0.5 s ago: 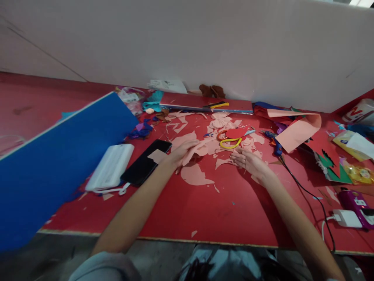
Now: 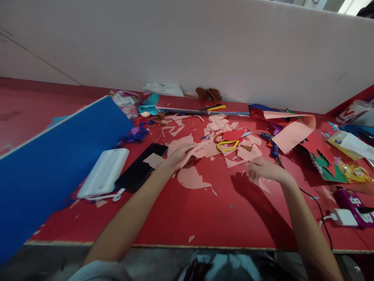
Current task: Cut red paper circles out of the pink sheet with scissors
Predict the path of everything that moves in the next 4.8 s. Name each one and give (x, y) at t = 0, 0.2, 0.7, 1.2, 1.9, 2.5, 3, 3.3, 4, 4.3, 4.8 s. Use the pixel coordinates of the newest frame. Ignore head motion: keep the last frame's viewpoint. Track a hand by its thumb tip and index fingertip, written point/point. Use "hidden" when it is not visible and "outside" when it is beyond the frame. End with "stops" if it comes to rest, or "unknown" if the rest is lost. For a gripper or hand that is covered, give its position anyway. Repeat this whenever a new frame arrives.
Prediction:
pile of pink paper scraps: (248, 151) (248, 151) (248, 146) (241, 140) (244, 137) (249, 138) stops
small rounded pink paper cutout: hidden hidden hidden hidden hidden (210, 162) (221, 164) (240, 151) (262, 143) (256, 145) (260, 145)
oval pink paper cutout: (193, 153) (194, 154) (192, 154) (190, 156) (190, 156) (192, 171) (204, 172) (209, 176) (231, 164) stops
left hand: (197, 146)/(198, 147) (197, 146)/(199, 147) (197, 146)/(198, 147) (197, 146)/(198, 146) (196, 145)/(196, 145) (210, 159)/(206, 164) (213, 156)/(212, 163) (217, 165)/(214, 170) (212, 146)/(211, 146) (188, 146)/(183, 144) (182, 145)/(180, 146)
right hand: (245, 165)/(248, 176) (247, 171)/(253, 183) (243, 149)/(246, 159) (245, 135)/(243, 139) (240, 138)/(238, 147) (210, 162)/(206, 157) (224, 163)/(227, 167) (245, 146)/(247, 147) (267, 141)/(267, 142) stops

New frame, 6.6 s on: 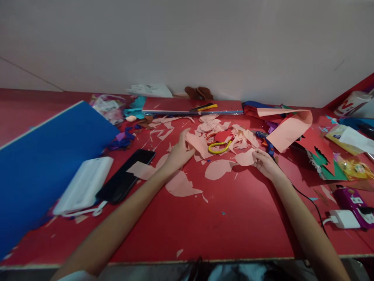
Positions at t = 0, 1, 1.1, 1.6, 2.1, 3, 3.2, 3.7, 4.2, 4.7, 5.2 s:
small rounded pink paper cutout: (245, 158) (247, 158) (247, 158) (250, 161) hidden hidden hidden (257, 163) stops
large pointed pink paper cutout: (198, 144) (203, 139) (206, 142) (226, 154) (231, 152) (240, 163) (237, 169) (238, 174) (235, 166) (235, 164) (236, 161)
left hand: (194, 149)/(190, 130) (199, 137)/(198, 142) (205, 141)/(200, 146) (220, 154)/(214, 163) (220, 150)/(213, 163) (213, 156)/(219, 160) (224, 165)/(234, 165) (235, 169)/(245, 164) (234, 163)/(232, 165) (235, 159)/(233, 159) (235, 156)/(232, 158)
right hand: (253, 153)/(255, 156) (255, 152)/(258, 157) (255, 152)/(257, 156) (241, 159)/(240, 158) (241, 158)/(245, 166) (243, 160)/(251, 166) (241, 164)/(249, 168) (236, 164)/(237, 169) (234, 172)/(240, 168) (240, 159)/(233, 160) (241, 158)/(242, 167)

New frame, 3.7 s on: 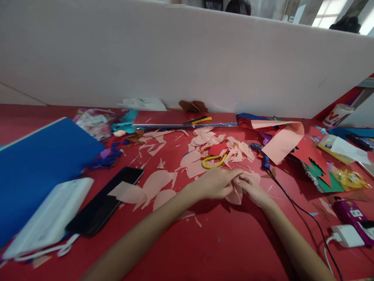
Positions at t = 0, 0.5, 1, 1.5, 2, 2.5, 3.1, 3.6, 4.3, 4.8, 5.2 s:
large pointed pink paper cutout: (234, 191) (231, 183) (231, 181) (232, 177) (230, 178) (230, 179) (228, 180) (232, 179) (238, 173) (240, 171) (240, 170)
left hand: (231, 185)/(241, 180) (230, 179)/(228, 181) (231, 175)/(229, 174) (231, 171)/(228, 174) (229, 172)/(229, 172) (229, 175)/(233, 173) (228, 175)/(229, 175) (227, 177)/(218, 179) (230, 176)/(230, 174) (231, 177)/(227, 180) (232, 177)/(227, 180)
right hand: (232, 180)/(233, 185) (230, 189)/(236, 184) (236, 174)/(229, 176) (237, 174)/(239, 183) (238, 175)/(234, 177) (239, 174)/(236, 174) (235, 180)/(234, 178) (238, 177)/(236, 178) (244, 173)/(243, 173) (249, 170)/(253, 176) (250, 172)/(253, 174)

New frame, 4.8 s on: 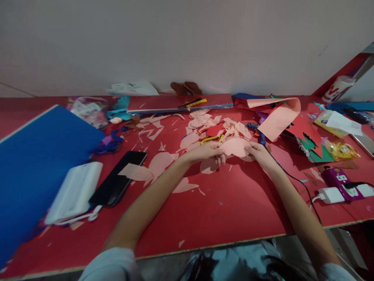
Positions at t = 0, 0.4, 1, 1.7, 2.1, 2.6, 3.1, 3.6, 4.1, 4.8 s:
large pointed pink paper cutout: (236, 148) (236, 147) (237, 147) (238, 147) (238, 148) (235, 154) (228, 174) (229, 178) (224, 185) (224, 185)
left hand: (227, 153)/(224, 156) (228, 153)/(224, 156) (228, 153)/(226, 154) (227, 152)/(223, 154) (228, 151)/(222, 154) (230, 153)/(226, 158) (229, 165)/(229, 167) (228, 168)/(228, 172) (225, 170)/(231, 165) (225, 171)/(225, 174)
right hand: (244, 147)/(248, 152) (245, 147)/(248, 150) (245, 149)/(245, 148) (246, 149)/(245, 148) (246, 148)/(245, 147) (243, 154)/(241, 151) (239, 168)/(231, 157) (237, 167)/(231, 161) (238, 166)/(231, 158) (238, 167)/(229, 161)

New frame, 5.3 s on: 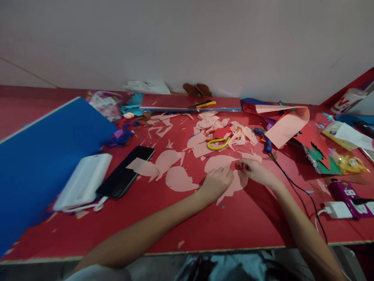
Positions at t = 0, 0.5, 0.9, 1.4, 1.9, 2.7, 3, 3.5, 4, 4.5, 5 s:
right hand: (245, 170)/(236, 168) (235, 173)/(232, 175) (235, 173)/(233, 174) (235, 174)/(234, 173) (235, 173)/(233, 174) (235, 172)/(236, 173) stops

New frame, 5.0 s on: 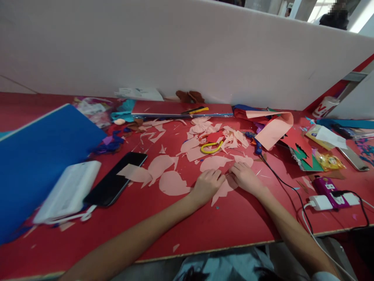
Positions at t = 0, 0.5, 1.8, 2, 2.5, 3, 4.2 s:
left hand: (221, 178)/(220, 181) (222, 178)/(225, 171) (224, 177)/(229, 169) (224, 177)/(229, 169) (224, 177)/(229, 170) (223, 177)/(222, 179) (221, 177)/(221, 180)

